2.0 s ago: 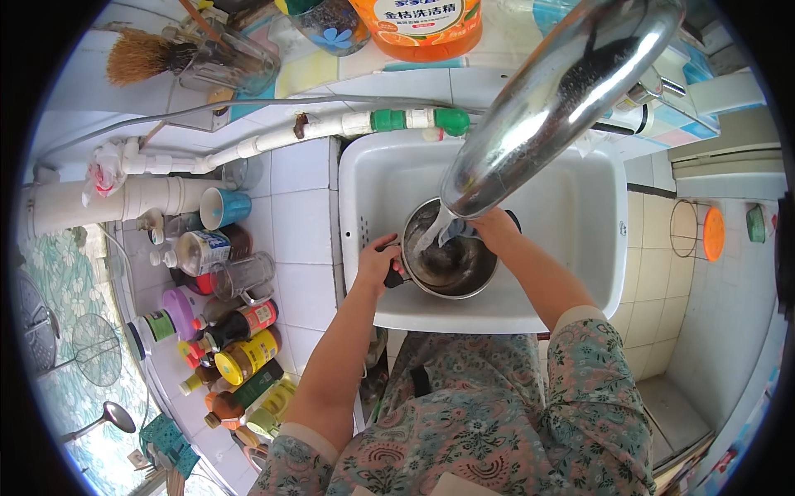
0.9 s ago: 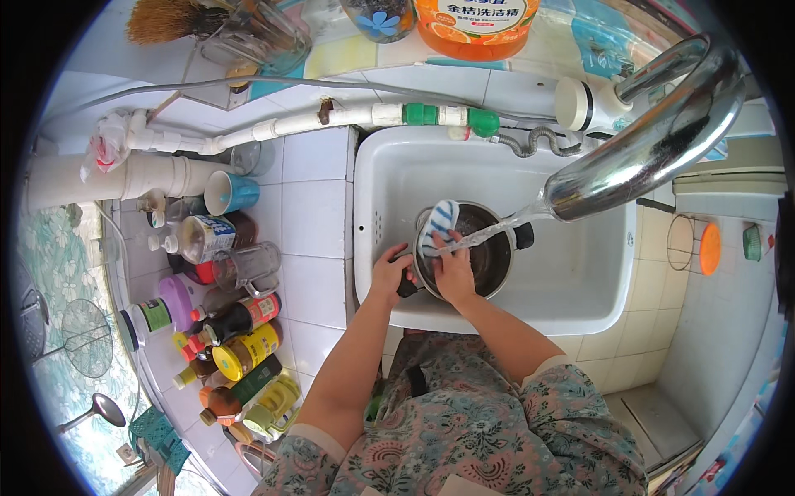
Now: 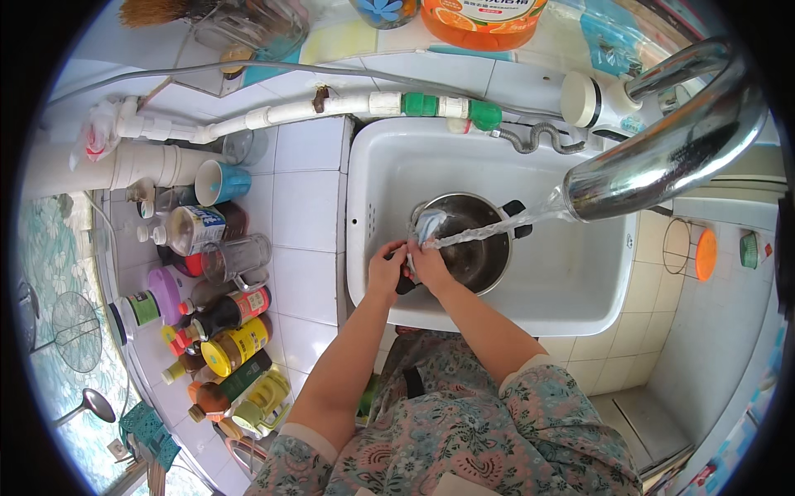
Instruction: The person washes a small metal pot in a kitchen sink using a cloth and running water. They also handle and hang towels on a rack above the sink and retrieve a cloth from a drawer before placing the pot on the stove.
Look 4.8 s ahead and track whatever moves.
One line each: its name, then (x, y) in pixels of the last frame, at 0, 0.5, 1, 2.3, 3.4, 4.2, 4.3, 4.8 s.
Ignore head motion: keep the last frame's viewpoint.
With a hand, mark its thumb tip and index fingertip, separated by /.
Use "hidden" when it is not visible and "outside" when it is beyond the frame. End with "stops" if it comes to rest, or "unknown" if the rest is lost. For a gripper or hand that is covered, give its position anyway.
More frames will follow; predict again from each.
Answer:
small metal pot with black handles: (462, 244) (458, 251) (463, 247) (456, 246) (484, 228) (451, 238) (448, 244) (450, 231)
blue and white striped dishcloth: (429, 228) (490, 207) (425, 248) (482, 261) (605, 260) (615, 256) (612, 252) (589, 250)
left hand: (405, 246)/(406, 241) (408, 245)/(403, 236) (408, 245)/(405, 237) (457, 299)/(457, 267) (457, 222)/(465, 220) (470, 296)/(471, 284) (461, 307)/(464, 297) (442, 292)/(446, 287)
right hand: (410, 247)/(407, 243) (495, 228)/(492, 209) (422, 261)/(428, 248) (481, 262)/(476, 267) (632, 250)/(617, 249) (644, 241)/(629, 239) (641, 237)/(626, 235) (612, 242)/(598, 238)

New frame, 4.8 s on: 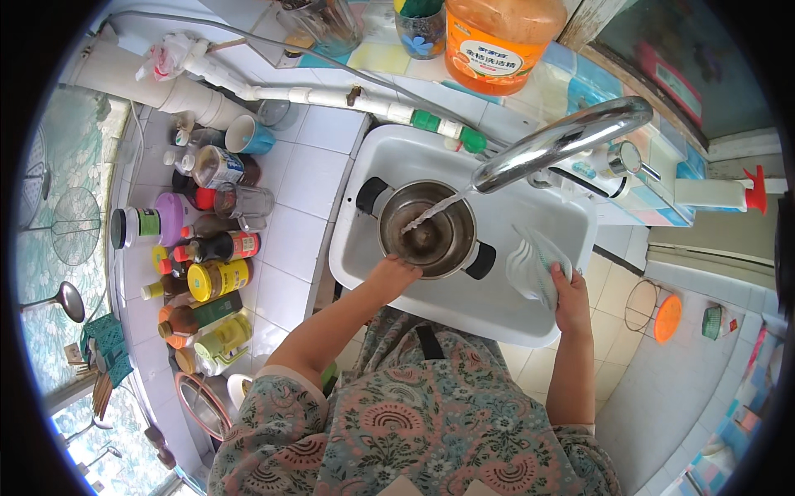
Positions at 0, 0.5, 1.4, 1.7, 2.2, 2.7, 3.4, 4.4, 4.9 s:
small metal pot with black handles: (426, 229) (427, 232) (413, 222) (422, 229) (411, 229) (392, 227) (418, 253) (434, 301) (434, 301)
blue and white striped dishcloth: (535, 267) (471, 245) (455, 257) (415, 231) (473, 246) (511, 255) (512, 258) (469, 246) (418, 226)
left hand: (407, 278)/(411, 275) (437, 285)/(441, 281) (392, 244)/(375, 230) (392, 250)/(377, 235) (391, 229)/(395, 220) (388, 251)/(388, 229) (368, 233)/(371, 229) (431, 225)/(435, 219) (395, 207)/(399, 195)
right hand: (556, 263)/(546, 259) (490, 238)/(484, 235) (439, 280)/(445, 270) (422, 215)/(430, 214) (485, 251)/(486, 235) (524, 260)/(519, 238) (534, 260)/(529, 245) (511, 241)/(478, 227) (438, 214)/(437, 194)

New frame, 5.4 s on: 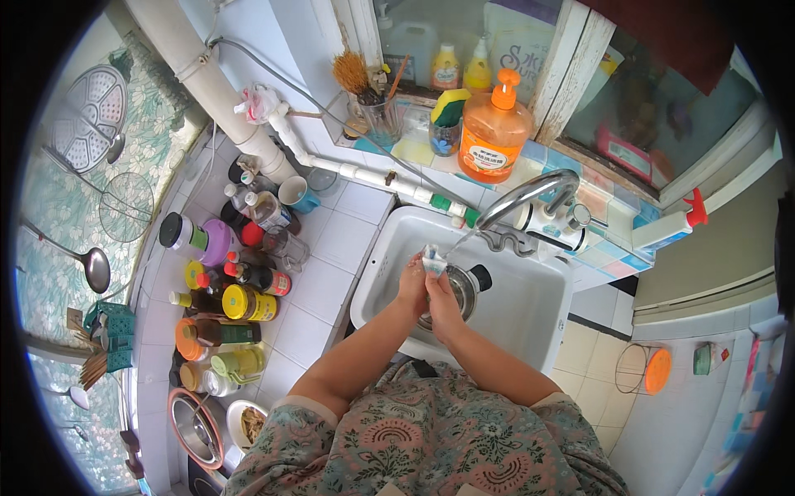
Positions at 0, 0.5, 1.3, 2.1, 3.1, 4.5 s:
blue and white striped dishcloth: (434, 262) (440, 270) (450, 283) (470, 308) (447, 271) (425, 174)
left hand: (427, 256)/(431, 248) (426, 260)/(453, 263) (446, 265)/(460, 277) (481, 323)/(466, 320) (442, 275)/(455, 261) (315, 165)/(360, 123)
right hand: (433, 273)/(432, 263) (435, 269)/(440, 246) (466, 255)/(455, 254) (475, 268)/(469, 279) (468, 281)/(472, 247) (411, 101)/(385, 111)

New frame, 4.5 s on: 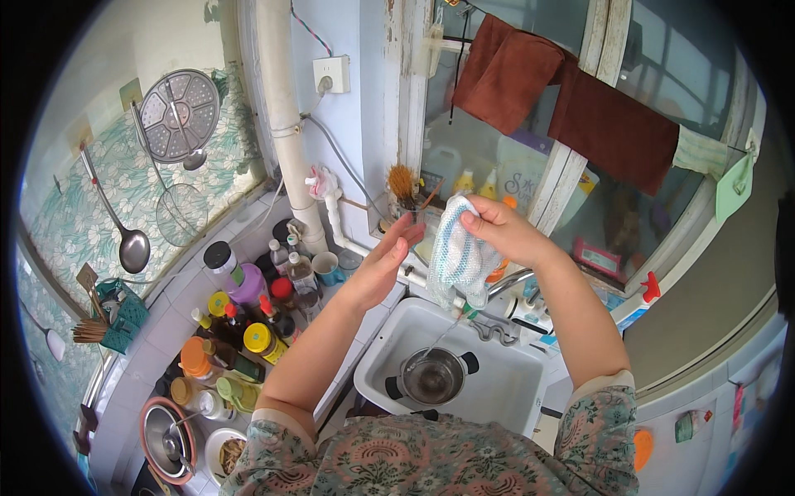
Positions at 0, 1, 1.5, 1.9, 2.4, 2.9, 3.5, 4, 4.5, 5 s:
blue and white striped dishcloth: (460, 254) (474, 122) (482, 135) (443, 152) (421, 205) (370, 270) (342, 323) (340, 334) stops
reddish-brown towel: (507, 74) (507, 74) (507, 74) (511, 75) (512, 99) (473, 227) (426, 294) (456, 299) (484, 304) (424, 288)
left hand: (400, 238)/(417, 221) (420, 143)/(375, 124) (492, 180)/(461, 145) (413, 165)/(412, 149) (393, 201)/(413, 198) (356, 254)/(369, 251) (333, 311)/(334, 314) (394, 287)/(426, 304) (425, 353)/(455, 331) (347, 233)/(361, 229)
right hand: (460, 215)/(443, 218) (516, 110)/(516, 101) (518, 81)/(516, 81) (546, 82)/(566, 82) (508, 121)/(516, 99) (513, 178)/(504, 168) (465, 260)/(447, 241) (504, 228)/(458, 241) (525, 241)/(489, 233) (486, 236)/(477, 228)

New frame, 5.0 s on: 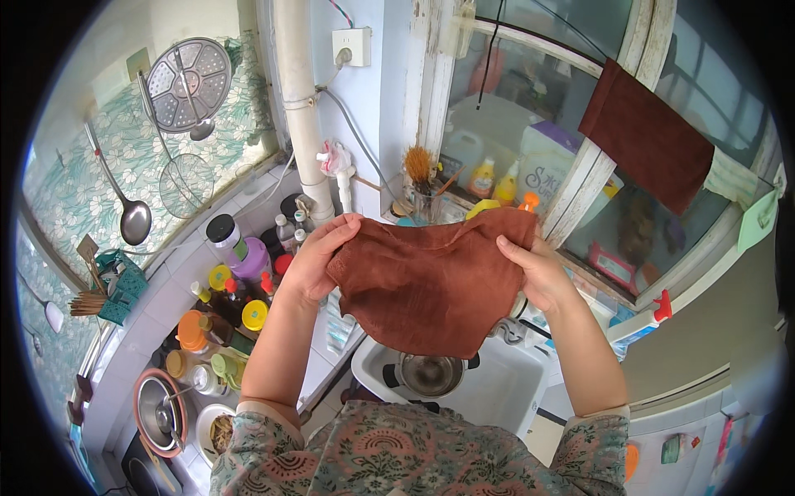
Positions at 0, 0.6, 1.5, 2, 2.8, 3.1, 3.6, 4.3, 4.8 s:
reddish-brown towel: (431, 283) (411, 283) (439, 264) (431, 259) (416, 210) (423, 185) (449, 63) (527, 14) (516, 25)
left hand: (352, 219)/(368, 215) (382, 253)/(399, 226) (396, 310)/(389, 300) (355, 225)/(344, 221) (415, 157)/(410, 125) (447, 244)/(425, 193) (486, 93)/(470, 53) (553, 5)/outside outside
right hand: (503, 236)/(493, 225) (412, 265)/(413, 225) (462, 210)/(453, 199) (470, 215)/(465, 198) (433, 163)/(440, 133) (437, 138)/(431, 99) (559, 66)/(564, 46) (599, 49)/(596, 47) (601, 50)/(598, 50)

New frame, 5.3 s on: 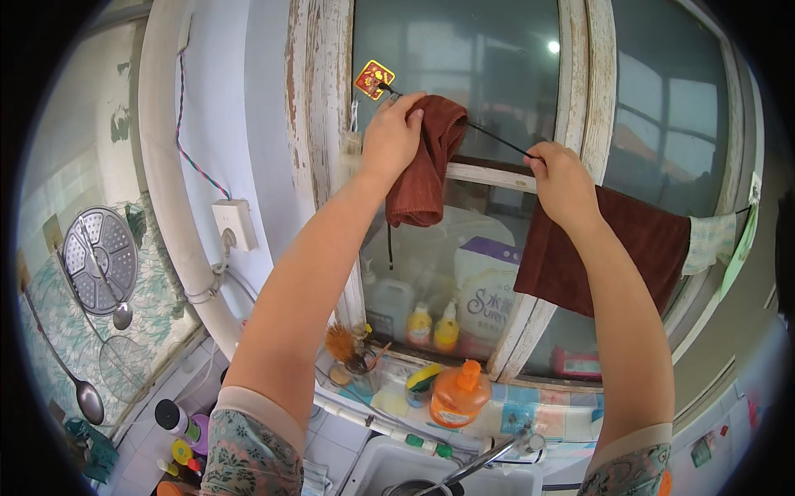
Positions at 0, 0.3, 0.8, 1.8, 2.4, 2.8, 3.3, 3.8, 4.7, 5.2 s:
dark brown towel: (609, 252) (609, 252) (600, 240) (516, 217) (558, 238) (544, 233) (532, 205) (507, 214) (547, 224) (533, 225)
left hand: (417, 111)/(419, 93) (421, 122)/(425, 95) (543, 189)/(526, 170) (450, 129)/(444, 127) (565, 215)/(562, 204) (612, 232)/(592, 214) (512, 121)/(516, 130) (478, 180)/(472, 185) (477, 146)/(472, 139) (443, 130)/(434, 126)
right hand: (536, 158)/(532, 157) (543, 169)/(532, 159) (622, 224)/(623, 198) (578, 221)/(580, 188) (606, 232)/(616, 229) (596, 240)/(597, 234) (574, 217)/(578, 201) (521, 223)/(529, 212) (592, 160)/(584, 170) (628, 196)/(619, 200)

